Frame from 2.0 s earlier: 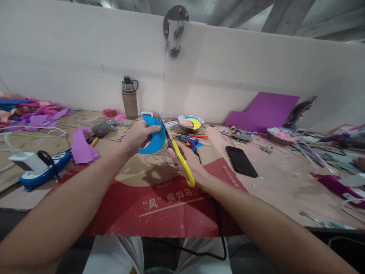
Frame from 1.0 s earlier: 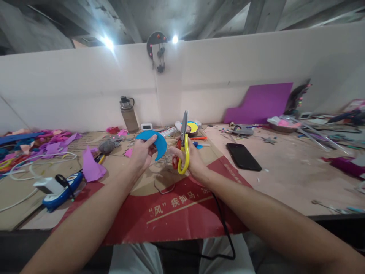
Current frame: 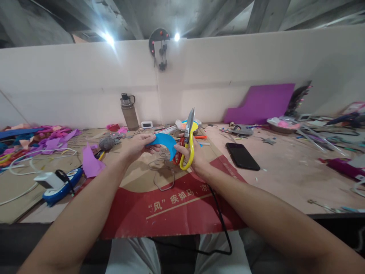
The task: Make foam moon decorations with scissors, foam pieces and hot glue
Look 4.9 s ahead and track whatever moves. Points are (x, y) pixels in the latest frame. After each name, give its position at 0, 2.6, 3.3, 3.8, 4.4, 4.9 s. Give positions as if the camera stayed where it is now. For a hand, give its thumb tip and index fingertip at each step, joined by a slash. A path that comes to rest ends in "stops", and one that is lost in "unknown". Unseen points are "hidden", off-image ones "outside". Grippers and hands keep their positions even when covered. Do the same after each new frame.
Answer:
blue foam crescent moon: (167, 141) (156, 137) (152, 146) (149, 162) (150, 154) (149, 154)
scissors with yellow and red handles: (188, 142) (277, 169) stops
left hand: (157, 136)/(158, 142) (153, 141)/(153, 140) (151, 150)/(151, 146) (167, 144)/(167, 149) (162, 143)/(160, 147) (161, 141)/(159, 146)

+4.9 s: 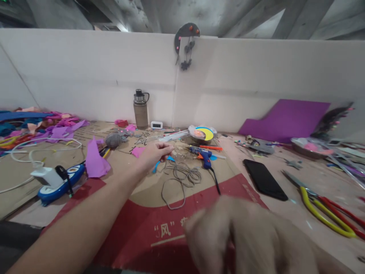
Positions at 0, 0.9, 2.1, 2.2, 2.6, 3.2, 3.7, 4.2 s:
blue foam crescent moon: (160, 161) hidden (168, 159) (167, 159) (163, 159) (165, 159) (173, 159) (161, 159)
blue hot glue gun: (202, 155) hidden (207, 137) (207, 137) (202, 139) (211, 139) (208, 139) (203, 137)
left hand: (176, 148)/(173, 153) (188, 158)/(184, 162) (172, 146)/(172, 149) (170, 146)/(170, 148) (168, 144)/(167, 146) (170, 166)/(171, 165) (169, 169)/(170, 169) (167, 144)/(168, 143)
right hand: (227, 252)/(214, 267) (188, 152)/(191, 161) (206, 151)/(206, 144) (203, 153)/(204, 144) (197, 148)/(199, 142) (204, 147)/(207, 141) (201, 149)/(205, 143) (198, 152)/(200, 144)

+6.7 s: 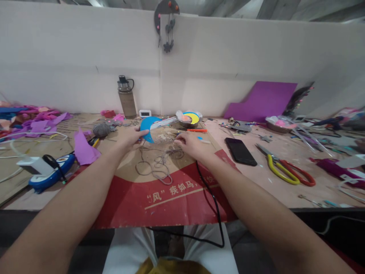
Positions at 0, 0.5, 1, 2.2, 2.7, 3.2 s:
blue foam crescent moon: (146, 126) (114, 104) (127, 111) (144, 130) (147, 130) hidden
left hand: (150, 132)/(147, 133) (123, 109)/(120, 115) (134, 115)/(129, 119) (149, 133)/(148, 136) (150, 133)/(149, 137) unknown
right hand: (176, 141)/(176, 141) (163, 161)/(160, 163) (176, 133)/(175, 136) (176, 127)/(174, 127) (173, 137)/(173, 140) (169, 139)/(171, 139)

